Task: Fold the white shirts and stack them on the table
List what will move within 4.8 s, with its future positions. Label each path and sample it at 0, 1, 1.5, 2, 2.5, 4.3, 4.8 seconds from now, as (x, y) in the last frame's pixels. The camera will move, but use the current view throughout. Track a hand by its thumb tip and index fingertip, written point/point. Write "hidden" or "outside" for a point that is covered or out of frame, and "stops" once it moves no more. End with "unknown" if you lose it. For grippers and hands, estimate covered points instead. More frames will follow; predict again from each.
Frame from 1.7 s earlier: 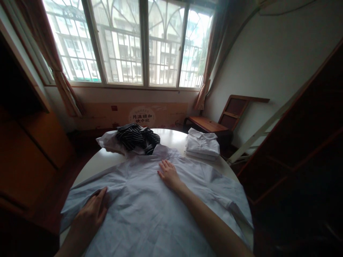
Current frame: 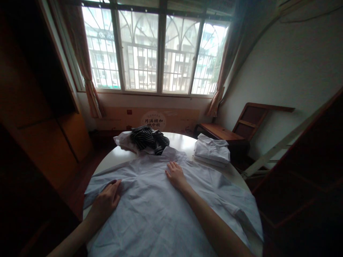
white long-sleeved shirt: (163, 205) (163, 205) (163, 205) (163, 205) (163, 205) (171, 217) (169, 215)
left hand: (116, 193)/(121, 181) (117, 194)/(122, 181) (117, 193)/(121, 182) (117, 193)/(121, 179) (117, 193)/(121, 180) (162, 194)/(165, 195) (139, 171)/(140, 169)
right hand: (166, 171)/(166, 165) (166, 171)/(166, 166) (166, 172)/(166, 166) (166, 172)/(166, 166) (166, 172)/(166, 166) (176, 164)/(174, 162) unknown

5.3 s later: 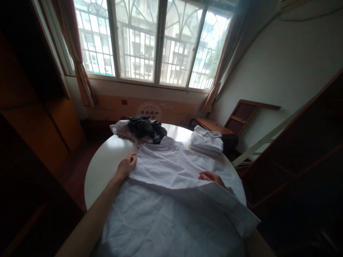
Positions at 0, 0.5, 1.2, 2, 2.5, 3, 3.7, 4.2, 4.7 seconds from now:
round white table: (165, 185) (165, 185) (165, 185) (165, 185) (165, 185) (165, 185) (163, 184) (163, 183) (159, 181)
left hand: (136, 159)/(136, 155) (137, 159)/(138, 158) (137, 159)/(139, 158) (137, 159)/(139, 157) (137, 159)/(138, 158) (135, 160)/(137, 159) (102, 170)/(98, 171) (102, 170)/(99, 171) (100, 165)/(91, 160)
right hand: (202, 174)/(200, 175) (205, 173)/(202, 175) (204, 174)/(202, 175) (204, 175)/(201, 177) (204, 174)/(201, 175) (231, 178)/(238, 177) (229, 178)/(231, 183) (228, 178)/(229, 183) (230, 177)/(235, 178)

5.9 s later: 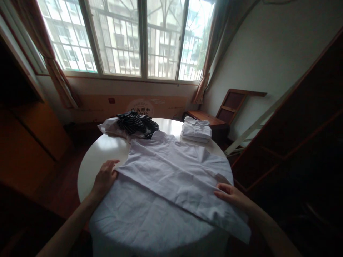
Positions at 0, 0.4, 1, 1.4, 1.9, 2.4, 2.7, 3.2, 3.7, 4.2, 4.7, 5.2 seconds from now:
left hand: (115, 171)/(119, 164) (113, 172)/(116, 171) (115, 168)/(114, 168) (114, 171)/(117, 168) (118, 174)/(126, 168) (113, 173)/(117, 172) (112, 173)/(116, 172) (112, 172)/(116, 171) (111, 171)/(113, 169) (117, 167)/(118, 164) (120, 163)/(120, 167) (116, 164)/(118, 161)
right hand: (215, 193)/(218, 195) (224, 197)/(221, 199) (219, 220)/(220, 220) (207, 204)/(211, 204) (210, 208)/(217, 208) (210, 200)/(211, 199) (175, 165)/(174, 165) (133, 142)/(136, 145) (137, 140)/(137, 140) (137, 139)/(138, 139) (135, 139)/(137, 140) (136, 141)/(136, 143)

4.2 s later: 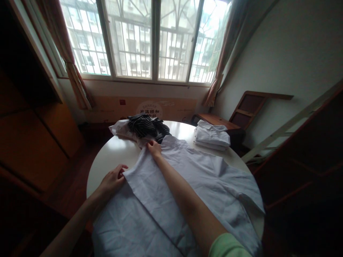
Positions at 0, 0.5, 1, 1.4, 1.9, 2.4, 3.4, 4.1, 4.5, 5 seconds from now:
white long-sleeved shirt: (170, 198) (170, 197) (170, 198) (169, 198) (169, 198) (169, 199) (171, 205) (174, 201) stops
left hand: (127, 174)/(128, 170) (130, 170)/(130, 174) (126, 172)/(128, 168) (124, 175)/(125, 175) (121, 173)/(121, 173) (124, 175)/(119, 184) (118, 175)/(119, 174) (144, 157)/(143, 159) (141, 154)/(140, 156) (144, 158)/(140, 164)
right hand: (147, 143)/(148, 144) (146, 144)/(147, 145) (147, 146)/(146, 147) (148, 146)/(145, 147) (145, 144)/(146, 147) (146, 148)/(147, 151) (194, 172)/(192, 167) (216, 174)/(211, 167) (214, 164)/(209, 158) (214, 165)/(209, 159)

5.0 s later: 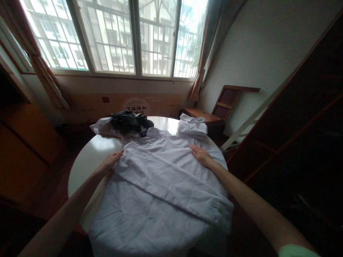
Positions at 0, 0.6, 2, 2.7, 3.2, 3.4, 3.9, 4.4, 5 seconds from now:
left hand: (126, 152)/(124, 159) (124, 159)/(121, 164) (119, 162)/(119, 163) (117, 162)/(119, 164) (131, 151)/(128, 158) (130, 151)/(130, 153) (128, 150)/(126, 153) (127, 150)/(127, 154) (134, 158)/(137, 154)
right hand: (192, 152)/(189, 147) (192, 152)/(189, 147) (206, 184)/(212, 188) (216, 188)/(222, 189) (217, 194)/(209, 194) (216, 201)/(209, 200) (212, 199)/(216, 202) (212, 211)/(224, 211) (193, 183)/(190, 175)

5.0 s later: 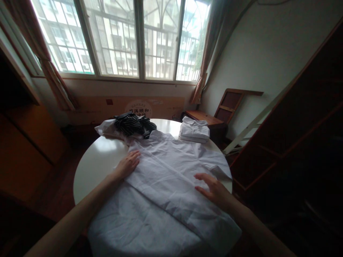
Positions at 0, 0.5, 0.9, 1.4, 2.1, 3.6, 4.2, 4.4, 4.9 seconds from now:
left hand: (138, 160)/(140, 156) (118, 161)/(120, 161) (116, 167)/(114, 170) (116, 170)/(115, 169) (112, 172)/(113, 172) (113, 173)/(118, 166) (114, 172)/(119, 169) stops
right hand: (196, 186)/(193, 178) (188, 195)/(182, 180) (188, 194)/(182, 180) (167, 157)/(166, 158) (133, 144)/(134, 146) (135, 140)/(135, 144) (135, 146)/(141, 148) (142, 156)/(149, 157) (151, 159)/(151, 153)

